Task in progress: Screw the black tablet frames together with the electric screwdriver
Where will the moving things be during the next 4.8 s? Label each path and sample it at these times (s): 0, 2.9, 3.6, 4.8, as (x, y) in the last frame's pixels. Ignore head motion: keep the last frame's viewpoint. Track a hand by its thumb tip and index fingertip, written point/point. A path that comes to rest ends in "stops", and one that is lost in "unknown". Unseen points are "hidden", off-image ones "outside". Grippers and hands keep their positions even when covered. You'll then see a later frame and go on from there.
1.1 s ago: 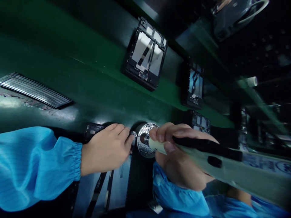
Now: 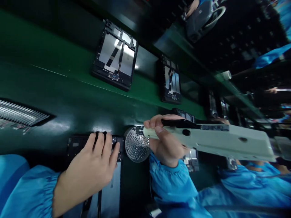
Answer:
white electric screwdriver: (209, 138) hidden (230, 146) outside
black tablet frame: (93, 185) (78, 28) hidden hidden
black tablet frame: hidden outside (93, 185) (93, 186)
left hand: (114, 158)/(118, 144) (67, 55)/(69, 41) outside/(98, 199) (58, 138)/(62, 132)

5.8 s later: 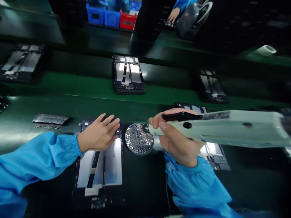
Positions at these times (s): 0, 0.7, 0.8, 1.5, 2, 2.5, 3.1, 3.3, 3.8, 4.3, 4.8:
white electric screwdriver: (218, 128) (143, 121) (137, 120) (130, 122) (129, 123) (132, 124) (134, 123) (138, 122) (166, 120) (160, 122) (137, 137)
left hand: (118, 137)/(120, 127) (117, 147)/(120, 134) (118, 146)/(120, 134) (118, 145)/(120, 133) (117, 144)/(119, 133) (117, 145)/(120, 133) (116, 143)/(120, 133) (117, 145)/(120, 133) (116, 148)/(119, 134) stops
right hand: (157, 123)/(166, 115) (123, 123)/(121, 114) (121, 123)/(119, 114) (119, 122)/(118, 115) (120, 122)/(117, 115) (121, 125)/(119, 116) (122, 125)/(118, 118) (122, 125)/(118, 117) (138, 121)/(140, 114) (136, 122)/(137, 114) (119, 135)/(116, 126)

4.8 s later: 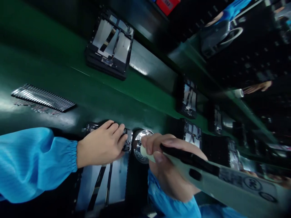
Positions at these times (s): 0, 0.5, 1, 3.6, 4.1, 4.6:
white electric screwdriver: (214, 180) (200, 174) (186, 173) outside outside outside
right hand: (152, 151)/(165, 146) (146, 149)/(154, 144) (143, 149)/(152, 145) outside unknown

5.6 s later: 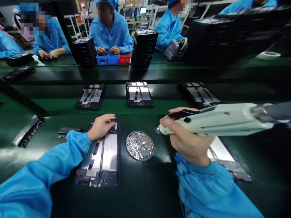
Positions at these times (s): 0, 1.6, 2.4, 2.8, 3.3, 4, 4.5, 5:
white electric screwdriver: (211, 121) (199, 120) (179, 121) (166, 126) (149, 121) (130, 119) (125, 120) (122, 121)
small black bracket: (113, 121) (117, 123) (117, 128) hidden hidden hidden hidden hidden
left hand: (114, 121)/(116, 119) (116, 128)/(120, 127) (117, 133)/(120, 125) (118, 151)/(121, 140) (122, 155)/(123, 141) (122, 150)/(123, 139) (122, 148)/(123, 138) (122, 148)/(123, 139)
right hand: (165, 117)/(169, 112) (159, 119)/(165, 112) (147, 122)/(151, 116) (139, 127)/(141, 119) (135, 127)/(134, 120) (126, 125)/(122, 115) (122, 127)/(116, 118) (120, 127)/(115, 119)

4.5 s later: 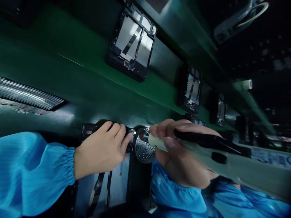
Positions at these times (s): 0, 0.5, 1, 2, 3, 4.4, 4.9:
white electric screwdriver: (225, 160) (215, 159) (215, 163) (245, 167) (236, 159) (221, 197) hidden
left hand: (130, 150)/(130, 132) (130, 149)/(130, 132) (129, 149)/(130, 132) (128, 150)/(129, 132) (128, 150)/(130, 132) (130, 150)/(126, 134) (124, 165)/(124, 146)
right hand: (162, 137)/(180, 129) (160, 138)/(177, 131) (160, 139)/(182, 132) (176, 139)/(196, 135) (171, 134)/(186, 131) (153, 153)/(166, 157) unknown

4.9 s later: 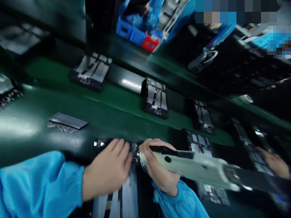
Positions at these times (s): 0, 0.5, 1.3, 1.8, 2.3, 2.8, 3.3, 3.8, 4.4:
white electric screwdriver: hidden hidden (222, 141) (257, 162) (200, 149) (197, 151) (280, 186) (261, 176) (252, 173)
black tablet frame: (116, 188) (115, 157) (109, 71) stops
black tablet frame: (22, 38) (22, 38) (74, 47) (114, 159) (117, 179) stops
small black bracket: hidden hidden hidden hidden hidden (86, 122) (125, 144) (138, 137) hidden
left hand: (133, 175)/(131, 157) (116, 184)/(121, 171) (80, 57)/(78, 53) (116, 205)/(128, 190) (85, 123)/(78, 118) (85, 125)/(84, 121) (128, 147)/(125, 148) (140, 142)/(137, 143) (133, 163)/(137, 148)

